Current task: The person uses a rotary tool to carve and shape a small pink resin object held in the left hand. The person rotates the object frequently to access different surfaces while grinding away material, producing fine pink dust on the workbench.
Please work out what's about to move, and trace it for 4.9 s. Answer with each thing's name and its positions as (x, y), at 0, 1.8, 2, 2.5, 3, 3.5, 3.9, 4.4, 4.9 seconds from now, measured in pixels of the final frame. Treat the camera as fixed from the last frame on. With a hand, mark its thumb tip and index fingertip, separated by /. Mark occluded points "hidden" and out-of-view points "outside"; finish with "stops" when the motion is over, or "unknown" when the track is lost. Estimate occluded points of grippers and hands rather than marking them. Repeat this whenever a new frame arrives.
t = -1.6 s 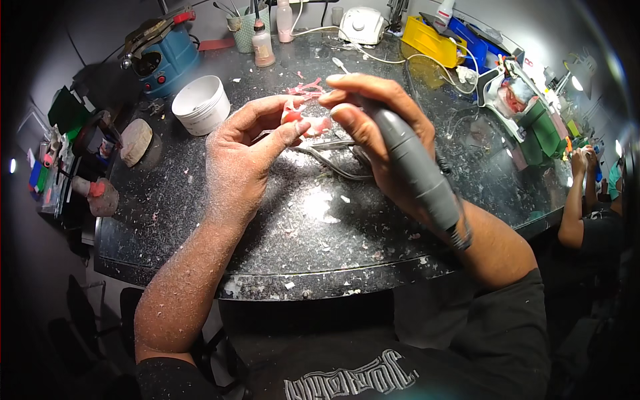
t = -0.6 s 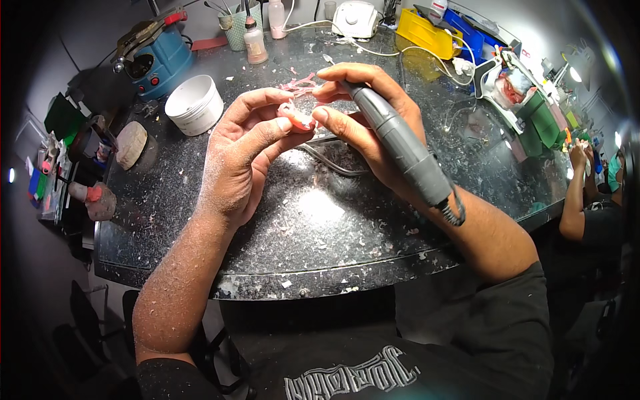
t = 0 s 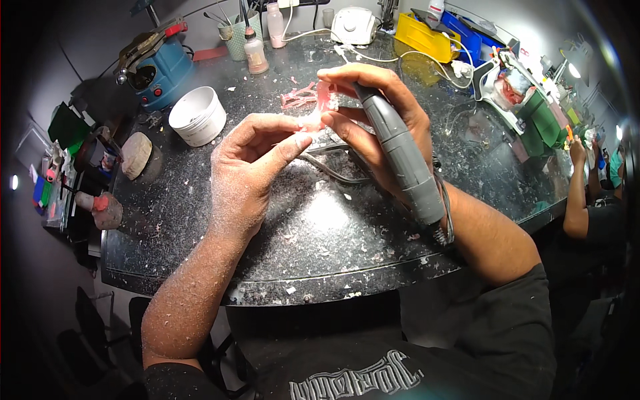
pink resin partial denture: (320, 105) (298, 97) (299, 96) (299, 99) (301, 103) (307, 101) (305, 102) (288, 96) (293, 107)
gray rotary tool handpiece: (400, 155) (376, 194) (379, 194) (380, 194) (392, 181) (393, 178) (393, 174) (406, 168) (384, 147)
left hand: (304, 139)/(298, 125) (289, 137)/(283, 121) (289, 138)/(283, 121) (287, 138)/(284, 121) (290, 139)/(288, 124) (292, 139)/(289, 125) (291, 139)/(289, 126) (289, 136)/(281, 127) (296, 128)/(283, 109)
right hand: (331, 116)/(339, 70) (309, 168)/(310, 131) (310, 167)/(309, 132) (310, 168)/(307, 136) (316, 153)/(313, 121) (316, 150)/(321, 114) (318, 148)/(320, 115) (327, 134)/(330, 99) (311, 117)/(311, 83)

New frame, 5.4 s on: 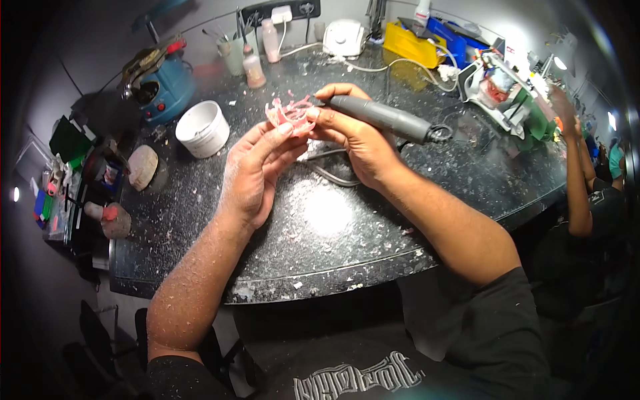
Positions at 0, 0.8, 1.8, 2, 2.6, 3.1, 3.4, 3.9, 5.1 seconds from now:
pink resin partial denture: (292, 122) (270, 119) (271, 120) (272, 121) (271, 122) (273, 119) (271, 116) (271, 114) (277, 114)
gray rotary tool handpiece: (382, 116) (386, 129) (383, 131) (382, 133) (375, 137) (372, 143) (373, 143) (372, 146) (377, 125)
left hand: (280, 126)/(293, 120) (264, 124)/(273, 116) (260, 123)/(270, 122) (261, 121)/(272, 122) (261, 123)/(273, 124) (266, 123)/(271, 127) (269, 125)/(269, 127) (270, 125)/(271, 123) (264, 121)/(268, 117)
right hand: (316, 109)/(318, 94) (312, 111)/(316, 110) (307, 115)/(311, 113) (307, 117)/(308, 113) (300, 124)/(301, 115) (299, 126)/(302, 115) (299, 125)/(303, 114) (299, 123)/(304, 102) (305, 114)/(304, 106)

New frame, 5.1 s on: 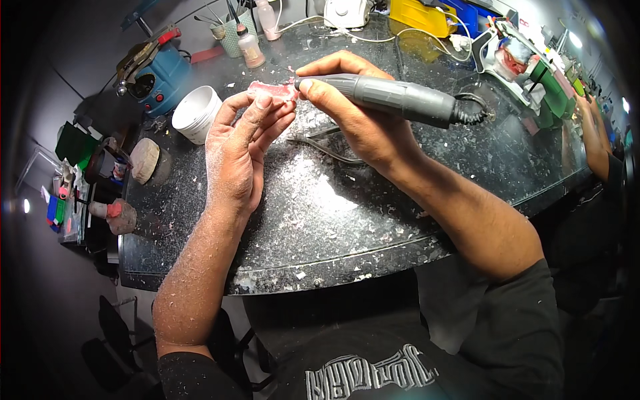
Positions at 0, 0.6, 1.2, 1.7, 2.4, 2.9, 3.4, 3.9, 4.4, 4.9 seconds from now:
gray rotary tool handpiece: (385, 96) (383, 102) (382, 102) (379, 112) (372, 138) (369, 142) (368, 141) (371, 139) (370, 131) (381, 122)
left hand: (259, 99)/(264, 95) (262, 103)/(264, 98) (263, 104)/(264, 98) (270, 108)/(266, 99) (283, 117)/(269, 109) (282, 119)/(270, 111) (279, 116)/(267, 110) (274, 116)/(263, 114) (274, 114)/(260, 110) (270, 110)/(258, 105)
right hand: (301, 87)/(301, 79) (302, 90)/(301, 82) (302, 93)/(296, 80) (297, 100)/(295, 84) (279, 122)/(284, 94) (281, 127)/(283, 99) (282, 125)/(288, 96) (287, 119)/(287, 97) (291, 114)/(290, 90) (297, 101)/(296, 78)

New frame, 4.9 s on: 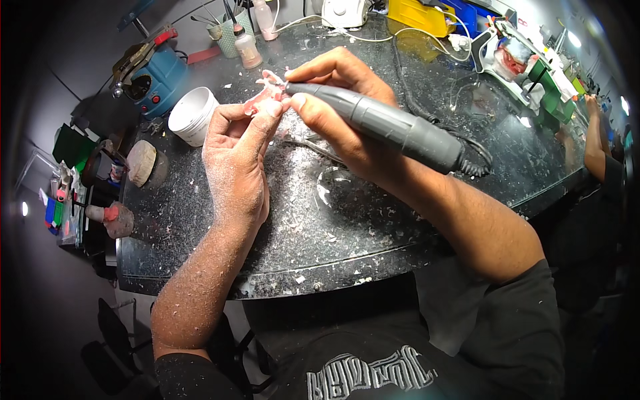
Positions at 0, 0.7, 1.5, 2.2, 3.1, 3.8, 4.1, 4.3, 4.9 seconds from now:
gray rotary tool handpiece: (382, 124) (373, 136) (362, 146) (370, 139) (382, 121) (379, 127) (376, 130) (377, 131) (373, 138)
right hand: (296, 102)/(295, 78) (288, 116)/(283, 89) (277, 136)/(274, 108) (284, 121)/(282, 93) (294, 107)/(291, 86) (291, 119)/(284, 100) (284, 130)/(278, 106) stops

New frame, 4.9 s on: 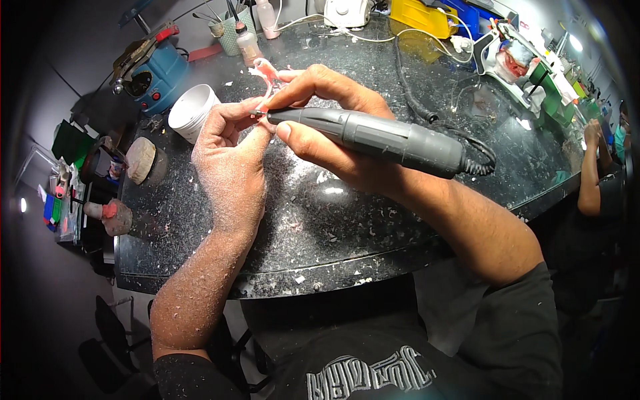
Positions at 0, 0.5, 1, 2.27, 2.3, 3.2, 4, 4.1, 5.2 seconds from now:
pink resin partial denture: (267, 88) (267, 99) (265, 102) (270, 89) (270, 89) (269, 94) (263, 87) stops
gray rotary tool handpiece: (375, 138) (375, 151) (374, 147) (387, 130) (387, 128) (388, 128) (387, 125) (391, 132) (368, 149)
right hand: (282, 130)/(277, 105) (280, 139)/(283, 105) (281, 137)/(280, 104) (296, 110)/(293, 83) (296, 108)/(294, 82) (294, 111)/(292, 85) (295, 109)/(293, 79) (300, 105)/(299, 71) (284, 134)/(280, 100)

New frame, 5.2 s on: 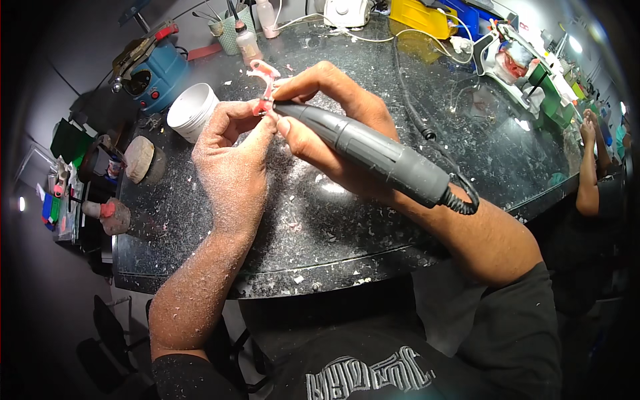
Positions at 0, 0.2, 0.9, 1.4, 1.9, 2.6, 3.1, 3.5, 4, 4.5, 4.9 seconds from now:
pink resin partial denture: (266, 87) (267, 85) (286, 92) (291, 86) (292, 90) (287, 91) (289, 97) (290, 96) (294, 106) (250, 94) (251, 93)
gray rotary tool handpiece: (368, 149) (373, 141) (395, 81) (378, 90) (381, 100) (387, 103) (384, 106) (386, 106) (387, 110) (375, 135) (368, 151)
left hand: (270, 119)/(265, 112) (274, 116)/(264, 108) (266, 111)/(269, 96) (263, 97)/(268, 86) (268, 110)/(267, 91) (263, 110)/(275, 115) (256, 113)/(273, 119) (255, 113)/(274, 118) (264, 114)/(280, 113) (242, 103)/(253, 97) (242, 105)/(251, 104)
right hand: (283, 133)/(279, 100) (282, 123)/(283, 88) (311, 73)/(309, 63) (310, 91)/(306, 70) (314, 100)/(311, 76) (321, 88)/(318, 67) (313, 89)/(310, 72) (314, 83)/(311, 73) (314, 86)/(309, 74) (309, 112)/(303, 73) (304, 137)/(297, 97)

